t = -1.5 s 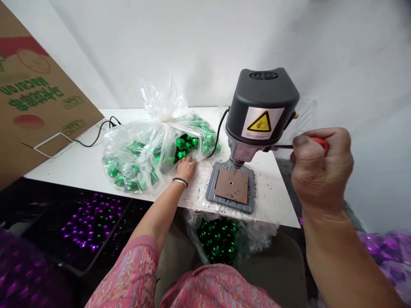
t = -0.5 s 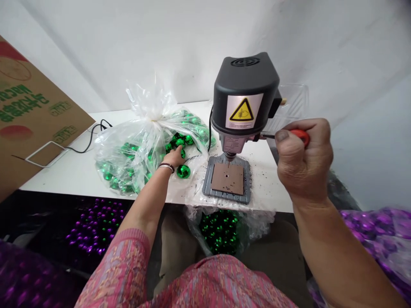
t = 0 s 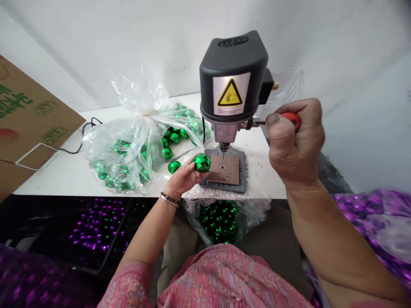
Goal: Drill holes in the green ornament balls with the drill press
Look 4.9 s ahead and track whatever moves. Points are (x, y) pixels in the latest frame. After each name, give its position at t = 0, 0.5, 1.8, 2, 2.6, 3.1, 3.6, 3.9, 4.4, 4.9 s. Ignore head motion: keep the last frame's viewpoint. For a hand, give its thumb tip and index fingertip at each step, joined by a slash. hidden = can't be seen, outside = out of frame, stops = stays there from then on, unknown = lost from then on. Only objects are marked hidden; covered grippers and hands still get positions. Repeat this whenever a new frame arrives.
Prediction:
drill press lever with red knob: (290, 121) (298, 79) (275, 147) (275, 150) (271, 157) (288, 127) (288, 131) (287, 130) (294, 101) (295, 103)
shiny green ornament ball: (202, 163) (216, 162) (224, 163) (224, 164) (224, 163) (222, 174) hidden hidden hidden hidden
shiny green ornament ball: (175, 168) (175, 168) (175, 168) (175, 168) (175, 168) (175, 168) (175, 168) (182, 162) (215, 161) (222, 163)
left hand: (197, 163)/(201, 155) (221, 164)/(211, 158) (229, 171)/(224, 155) (229, 172)/(223, 155) (229, 172)/(223, 155) (224, 186)/(223, 164) (178, 166)/(173, 164) (187, 165)/(182, 158) (219, 163)/(213, 157) (226, 170)/(221, 156)
right hand: (270, 114)/(273, 120) (270, 71)/(294, 88) (261, 141)/(263, 140) (261, 147)/(262, 143) (259, 156)/(260, 151) (276, 121)/(274, 127) (272, 127)/(274, 129) (274, 126)/(273, 129) (276, 92)/(282, 106) (278, 96)/(287, 107)

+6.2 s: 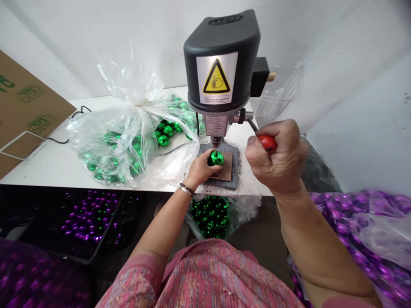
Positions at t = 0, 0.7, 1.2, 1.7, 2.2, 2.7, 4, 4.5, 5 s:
drill press lever with red knob: (266, 143) (261, 154) (284, 108) (283, 111) (281, 114) (281, 114) (281, 114) (263, 148) (261, 153)
shiny green ornament ball: (162, 140) (162, 140) (162, 140) (162, 140) (174, 139) (200, 160) (216, 158) stops
left hand: (221, 167)/(216, 149) (221, 167)/(215, 149) (218, 171)/(214, 152) (180, 155)/(183, 146) (177, 144)/(174, 134) (206, 168)/(201, 151) (221, 166)/(218, 149) stops
right hand: (251, 136)/(257, 138) (251, 148)/(252, 145) (266, 110)/(267, 119) unknown

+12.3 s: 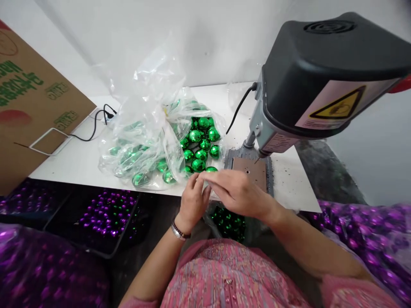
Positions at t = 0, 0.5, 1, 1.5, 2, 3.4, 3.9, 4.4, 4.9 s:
drill press lever with red knob: (402, 84) (402, 84) (402, 84) (402, 84) (402, 84) (376, 141) (345, 170) (344, 177) (405, 130)
shiny green ornament ball: (211, 170) (222, 182) (253, 174) (260, 168) (268, 172) (258, 171) (258, 171) (256, 172) (254, 175)
left hand: (205, 183)/(203, 172) (220, 182)/(211, 171) (246, 172)/(231, 159) (251, 174)/(242, 156) (258, 175)/(250, 158) (258, 175)/(247, 158) (258, 175)/(247, 158) (257, 176)/(248, 158) (255, 179)/(247, 161)
right hand: (209, 183)/(197, 177) (271, 217)/(259, 213) (297, 221)/(283, 215) (311, 230)/(298, 223) (311, 231)/(298, 224) (370, 126)/(349, 128) (331, 162)/(329, 154) (328, 168)/(331, 165) (398, 125)/(364, 128)

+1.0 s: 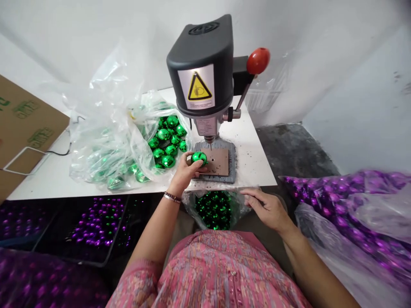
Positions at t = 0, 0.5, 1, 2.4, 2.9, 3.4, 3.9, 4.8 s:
drill press lever with red knob: (258, 61) (258, 61) (258, 61) (255, 116) (250, 143) (248, 148) (259, 105) (258, 115)
shiny green ornament ball: (198, 159) (210, 155) (215, 156) (211, 157) (211, 158) (210, 158) (206, 161) hidden
left hand: (203, 160)/(195, 151) (213, 162)/(206, 147) (218, 162)/(211, 148) (220, 163)/(211, 149) (220, 163)/(210, 148) (219, 163)/(211, 149) (217, 166)/(210, 151) (176, 162)/(165, 155)
right hand: (247, 195)/(239, 193) (262, 202)/(255, 198) (262, 202)/(256, 199) (242, 105)/(244, 108) (239, 137)/(243, 132) (240, 143)/(241, 140) (246, 101)/(248, 107) (245, 107)/(245, 111)

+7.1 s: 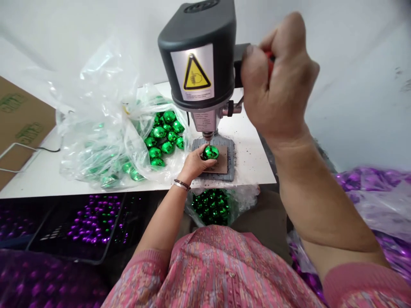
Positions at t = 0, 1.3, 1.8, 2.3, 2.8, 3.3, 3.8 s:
drill press lever with red knob: (268, 62) (246, 153) (268, 93) (263, 102) (263, 102) (262, 103) (268, 68)
shiny green ornament ball: (211, 153) (208, 155) (203, 183) hidden hidden hidden hidden
shiny green ornament ball: (180, 143) (180, 143) (180, 143) (183, 143) (195, 158) (204, 157) (203, 154)
left hand: (215, 161)/(210, 145) (216, 161)/(210, 144) (192, 157)/(192, 146) (189, 145)/(178, 137) (191, 161)/(190, 148) (203, 157)/(203, 148) (206, 156)/(202, 149)
right hand: (251, 47)/(269, 56) (238, 142)/(238, 144) (247, 87)/(250, 97) (245, 96)/(250, 105) (244, 94)/(247, 102) (243, 91)/(249, 101) (241, 55)/(267, 66)

